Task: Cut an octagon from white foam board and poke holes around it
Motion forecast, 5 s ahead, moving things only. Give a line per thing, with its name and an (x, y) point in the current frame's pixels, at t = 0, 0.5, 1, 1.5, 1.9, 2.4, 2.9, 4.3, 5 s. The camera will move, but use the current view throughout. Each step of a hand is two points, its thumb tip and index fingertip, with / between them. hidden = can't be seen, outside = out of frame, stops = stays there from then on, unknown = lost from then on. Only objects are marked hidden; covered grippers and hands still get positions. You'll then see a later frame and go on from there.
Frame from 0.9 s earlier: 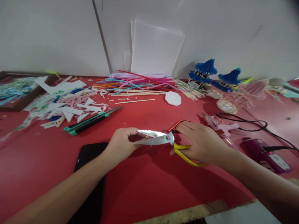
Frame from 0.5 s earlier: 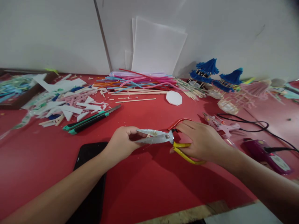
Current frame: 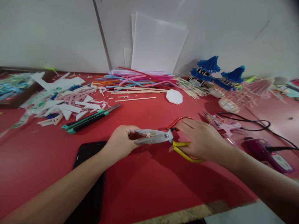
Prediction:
scissors with red and yellow handles: (168, 136) (168, 136) (169, 138) (179, 125) (171, 126) (164, 138) (165, 140) (168, 124) (162, 137)
longer wooden stick: (149, 135) (149, 135) (149, 135) (155, 113) (150, 119) (148, 137) (150, 137) (158, 116) (151, 131)
left hand: (149, 143)/(147, 140) (148, 142)/(147, 139) (148, 142)/(148, 139) (147, 138)/(148, 138) (145, 128)/(142, 120) (148, 143)/(144, 140) (148, 144)/(149, 141) unknown
right hand: (170, 144)/(177, 134) (170, 143)/(178, 135) (171, 145)/(179, 138) (169, 135)/(182, 135) (165, 136)/(177, 134) (161, 145)/(167, 135) (170, 147)/(171, 142) (171, 131)/(176, 125) (157, 150)/(166, 140)

